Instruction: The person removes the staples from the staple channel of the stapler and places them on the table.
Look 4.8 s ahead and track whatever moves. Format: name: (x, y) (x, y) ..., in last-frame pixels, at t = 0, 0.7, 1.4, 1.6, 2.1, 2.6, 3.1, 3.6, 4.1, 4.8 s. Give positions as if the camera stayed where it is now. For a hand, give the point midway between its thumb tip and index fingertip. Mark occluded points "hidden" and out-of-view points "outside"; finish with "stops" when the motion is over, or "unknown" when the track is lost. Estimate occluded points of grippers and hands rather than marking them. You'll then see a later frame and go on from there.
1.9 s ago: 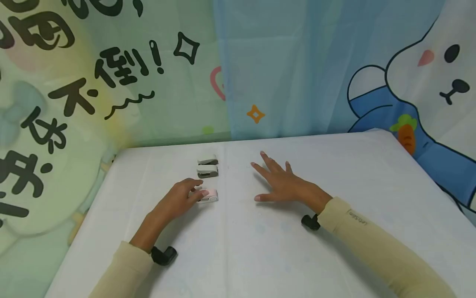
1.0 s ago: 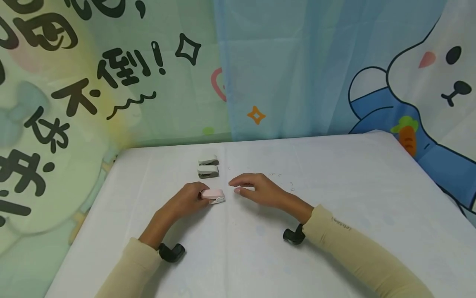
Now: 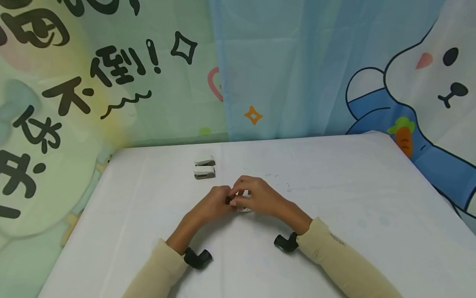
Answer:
pink mini stapler: (240, 203) (241, 205) (247, 205) (248, 204) (253, 204) (246, 206) (241, 208) (239, 208) (239, 208) (249, 205)
right hand: (241, 198) (247, 198) (263, 192) (266, 193) (275, 198) (254, 196) (251, 205) (250, 205) (254, 203) (254, 180)

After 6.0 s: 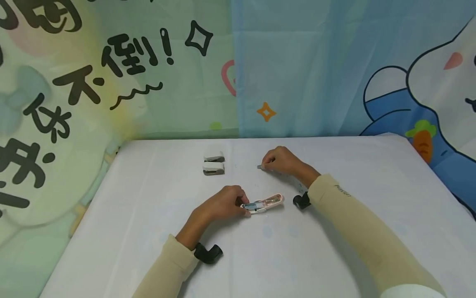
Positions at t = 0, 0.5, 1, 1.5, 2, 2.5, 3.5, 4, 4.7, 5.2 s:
pink mini stapler: (263, 204) (265, 206) (264, 207) (267, 204) (281, 192) (302, 183) (315, 175) stops
left hand: (257, 208) (257, 208) (258, 208) (260, 210) (265, 197) (277, 187) (303, 178) (303, 179) (286, 166) (241, 159)
right hand: (271, 166) (276, 167) (275, 196) (283, 199) (288, 186) (301, 179) (326, 170) (321, 169) (283, 159) (253, 157)

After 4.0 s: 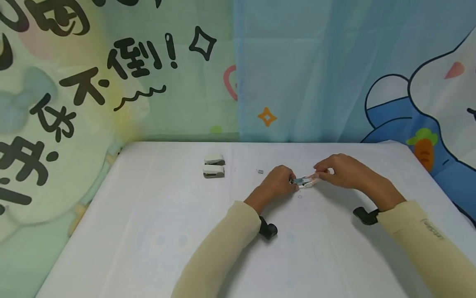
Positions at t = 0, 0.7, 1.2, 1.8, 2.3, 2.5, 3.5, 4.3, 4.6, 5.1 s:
white and gray mini stapler: (213, 171) (213, 171) (214, 171) (214, 170) (222, 171) (226, 173) (255, 193) (259, 198) stops
left hand: (303, 183) (286, 170) (242, 162) (224, 169) (231, 174) (235, 176) (263, 196) (260, 199) stops
right hand: (321, 174) (283, 163) (253, 160) (229, 167) (234, 173) (239, 175) (267, 195) (278, 195) (277, 196) (269, 189)

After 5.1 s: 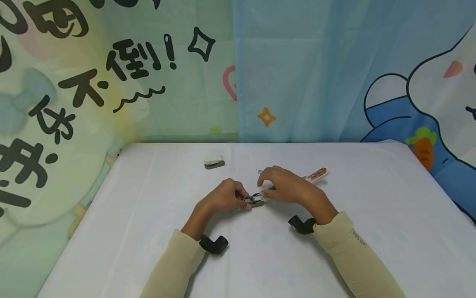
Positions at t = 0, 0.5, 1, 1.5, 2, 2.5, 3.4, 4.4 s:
small strip of staples: hidden hidden hidden hidden hidden (256, 180) (263, 186) (265, 187)
right hand: (269, 189) (262, 198) (259, 197) (258, 198) (262, 195) (268, 181) (275, 184) (277, 190)

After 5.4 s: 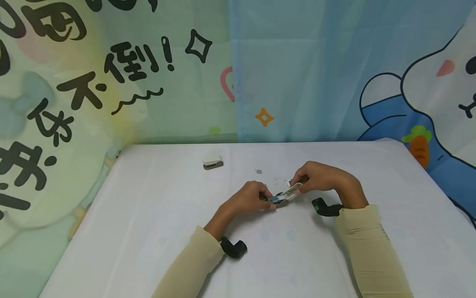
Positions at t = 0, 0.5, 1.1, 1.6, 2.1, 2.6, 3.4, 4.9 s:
white and gray mini stapler: (284, 195) (306, 187) (314, 193) (312, 193) (305, 195) stops
white and gray mini stapler: (213, 162) (213, 162) (213, 162) (213, 162) (213, 162) (213, 162) (208, 162) (221, 178)
left hand: (282, 201) (299, 194) (305, 199) (304, 199) (269, 167) (221, 159) (217, 159) (231, 180)
right hand: (302, 189) (322, 181) (330, 185) (329, 177) (329, 169) (286, 164) (220, 155) (231, 176)

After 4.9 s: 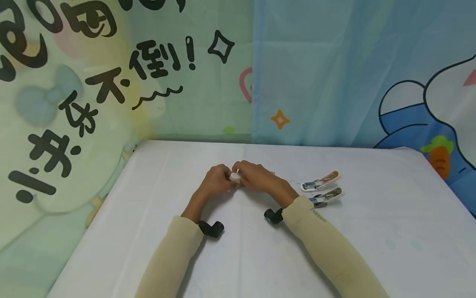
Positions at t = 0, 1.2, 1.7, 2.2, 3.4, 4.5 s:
white and gray mini stapler: (235, 177) (262, 204) (269, 208) (270, 208) (261, 212) (273, 208)
left hand: (244, 181) (268, 209) stops
right hand: (245, 176) (270, 204) (284, 204) (287, 207) (271, 206) (284, 191)

